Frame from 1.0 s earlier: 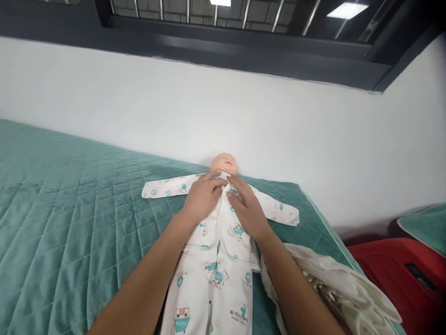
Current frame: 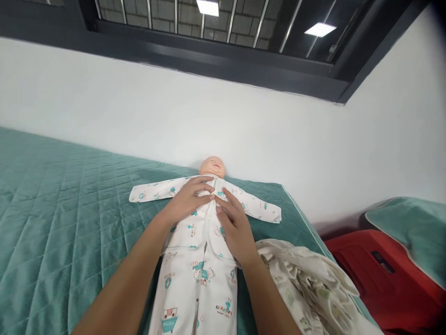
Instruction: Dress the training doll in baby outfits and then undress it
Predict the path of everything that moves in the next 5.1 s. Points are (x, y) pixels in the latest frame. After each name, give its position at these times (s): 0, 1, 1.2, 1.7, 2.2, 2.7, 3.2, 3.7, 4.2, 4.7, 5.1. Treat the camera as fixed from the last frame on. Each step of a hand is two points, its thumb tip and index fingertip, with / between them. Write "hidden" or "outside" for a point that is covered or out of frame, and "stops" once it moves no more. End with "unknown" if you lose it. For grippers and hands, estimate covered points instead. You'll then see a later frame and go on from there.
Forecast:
left hand: (214, 195)/(215, 194) (215, 203)/(212, 215) (207, 212)/(210, 217) (205, 219)/(210, 218) (206, 221)/(211, 217) (210, 217)/(208, 217) (207, 216)/(213, 216) (165, 184)/(165, 185) (159, 204)/(158, 192) (158, 202)/(161, 195) (177, 189)/(177, 181)
right hand: (219, 208)/(213, 197) (217, 214)/(224, 191) (214, 217)/(221, 192) (212, 217)/(218, 194) (211, 216)/(218, 196) (211, 216)/(218, 196) (219, 216)/(211, 210) (250, 209)/(243, 204) (241, 235)/(248, 223) (265, 225)/(264, 215) (228, 187)/(230, 190)

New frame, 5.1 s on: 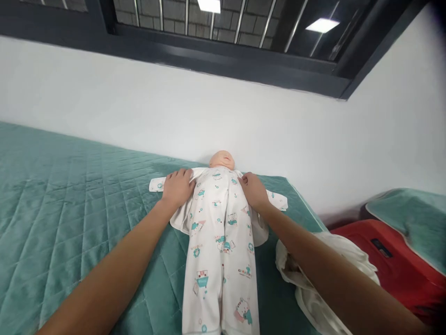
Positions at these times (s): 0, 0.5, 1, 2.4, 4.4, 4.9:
left hand: (193, 180)/(192, 174) (181, 175)/(185, 172) (187, 175)/(187, 172) (173, 181)/(179, 178) (173, 182)/(175, 179) (174, 184)/(174, 180)
right hand: (240, 178)/(240, 181) (263, 184)/(260, 186) (199, 176)/(195, 172) (207, 169)/(202, 166) unknown

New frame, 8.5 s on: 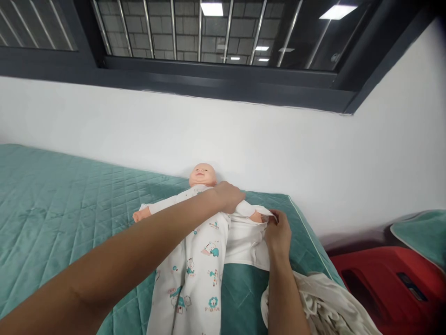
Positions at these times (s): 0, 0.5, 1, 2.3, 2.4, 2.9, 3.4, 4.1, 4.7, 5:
white printed baby shirt: (216, 229) (216, 232) (211, 233) (204, 227) stops
white printed baby pants: (190, 274) (190, 274) (190, 274) (190, 274) (194, 273) (192, 284) (188, 299) (191, 304) (188, 311) (189, 303)
left hand: (231, 206)/(236, 204) (245, 215)/(248, 211) (247, 217)/(249, 210) (194, 207)/(192, 195) (198, 211)/(194, 195) (197, 213)/(194, 206) (191, 217)/(191, 221) (172, 256)/(166, 244) (174, 253)/(169, 243) (181, 238)/(177, 230)
right hand: (272, 217)/(269, 210) (265, 215)/(268, 210) (269, 214)/(271, 212) (211, 213)/(217, 197) (206, 216)/(216, 197) (202, 221)/(213, 198) (201, 224)/(207, 230) (211, 235)/(215, 230) (212, 264)/(219, 257) (210, 262)/(220, 259)

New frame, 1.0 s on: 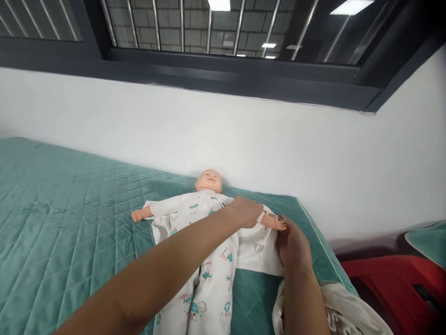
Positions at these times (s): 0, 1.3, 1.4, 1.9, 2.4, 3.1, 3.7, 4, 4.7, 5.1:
white printed baby shirt: (216, 234) (209, 229) stops
white printed baby pants: (199, 279) (199, 279) (196, 281) (192, 295) (187, 315) (188, 325) outside (187, 330) outside outside
left hand: (256, 220)/(257, 212) (201, 208)/(198, 195) (205, 212)/(201, 195) (204, 214)/(201, 207) (198, 218)/(197, 222) (177, 259)/(170, 245) (179, 256)/(174, 245) (187, 240)/(182, 231) (175, 295)/(170, 271) (181, 283)/(175, 272)
right hand: (279, 218)/(281, 215) (218, 214)/(225, 198) (214, 218)/(223, 198) (209, 223)/(221, 199) (209, 227)/(215, 233) (218, 238)/(222, 233) (219, 270)/(226, 262) (217, 268)/(227, 264) (220, 283)/(226, 288) outside/(214, 330)

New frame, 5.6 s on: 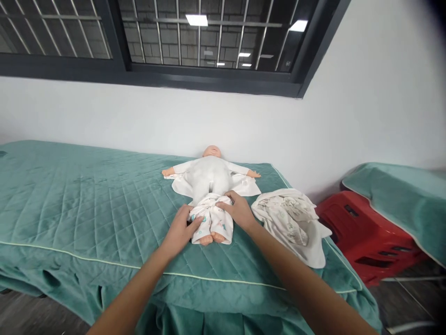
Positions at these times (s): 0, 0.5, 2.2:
white printed baby pants: (211, 218) (211, 222) (195, 207)
left hand: (202, 217)/(198, 216) (201, 219)/(200, 213) (163, 151)/(152, 143)
right hand: (219, 203)/(223, 201) (216, 241)/(219, 219) (232, 155)/(233, 173)

